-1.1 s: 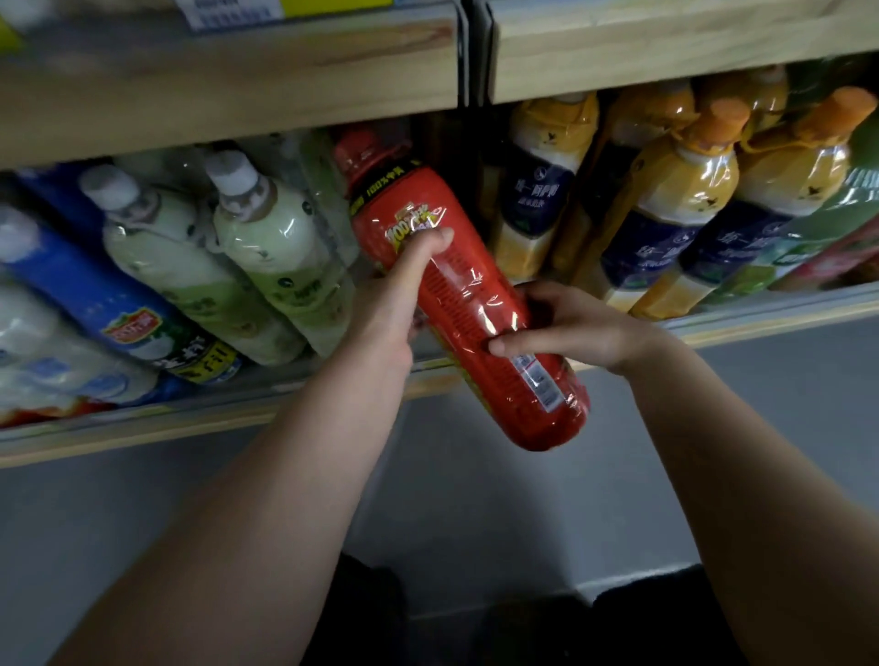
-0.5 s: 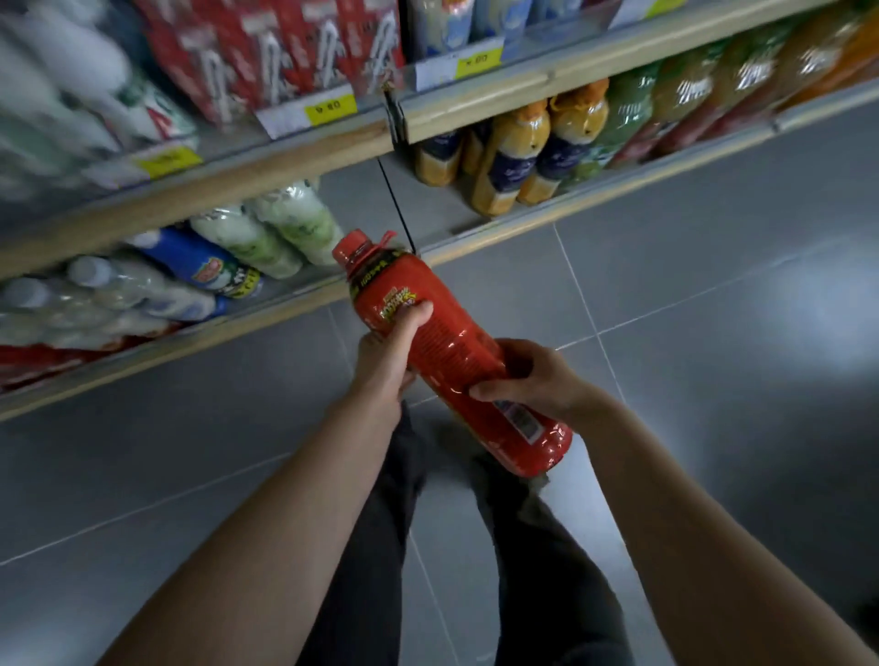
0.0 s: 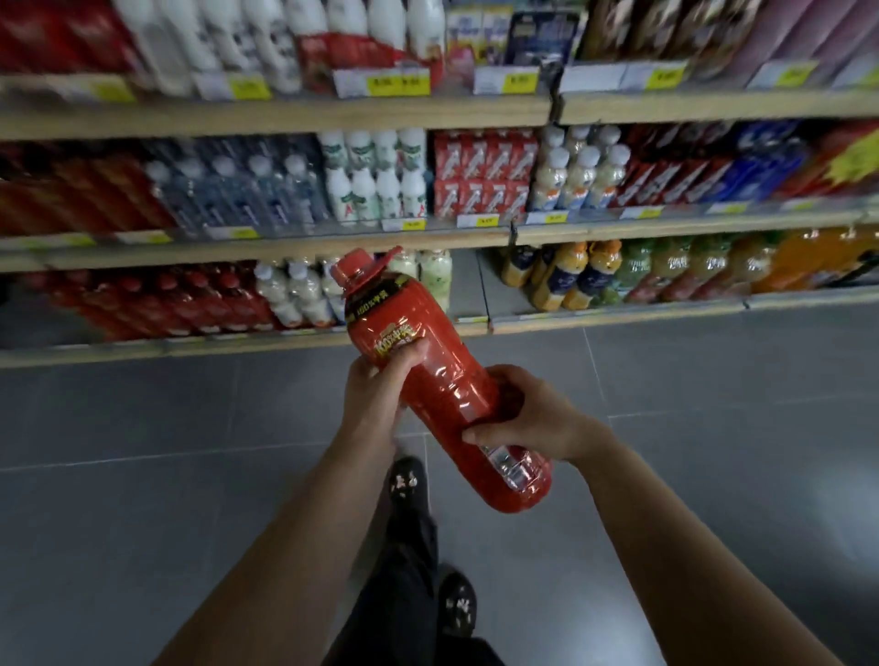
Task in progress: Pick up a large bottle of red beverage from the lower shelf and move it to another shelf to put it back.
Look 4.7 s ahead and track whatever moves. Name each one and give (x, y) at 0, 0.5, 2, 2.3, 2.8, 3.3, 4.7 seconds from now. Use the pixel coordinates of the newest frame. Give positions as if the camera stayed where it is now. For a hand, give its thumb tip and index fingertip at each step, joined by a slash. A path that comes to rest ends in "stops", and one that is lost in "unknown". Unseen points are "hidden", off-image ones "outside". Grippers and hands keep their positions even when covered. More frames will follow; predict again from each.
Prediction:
large red beverage bottle: (444, 384) outside outside outside outside outside (51, 299)
left hand: (429, 349)/(415, 335) outside outside outside outside outside outside/(28, 299)
right hand: (468, 437)/(476, 381) (47, 603)/(66, 512) outside outside outside outside/(10, 341) (36, 324)/(65, 315)

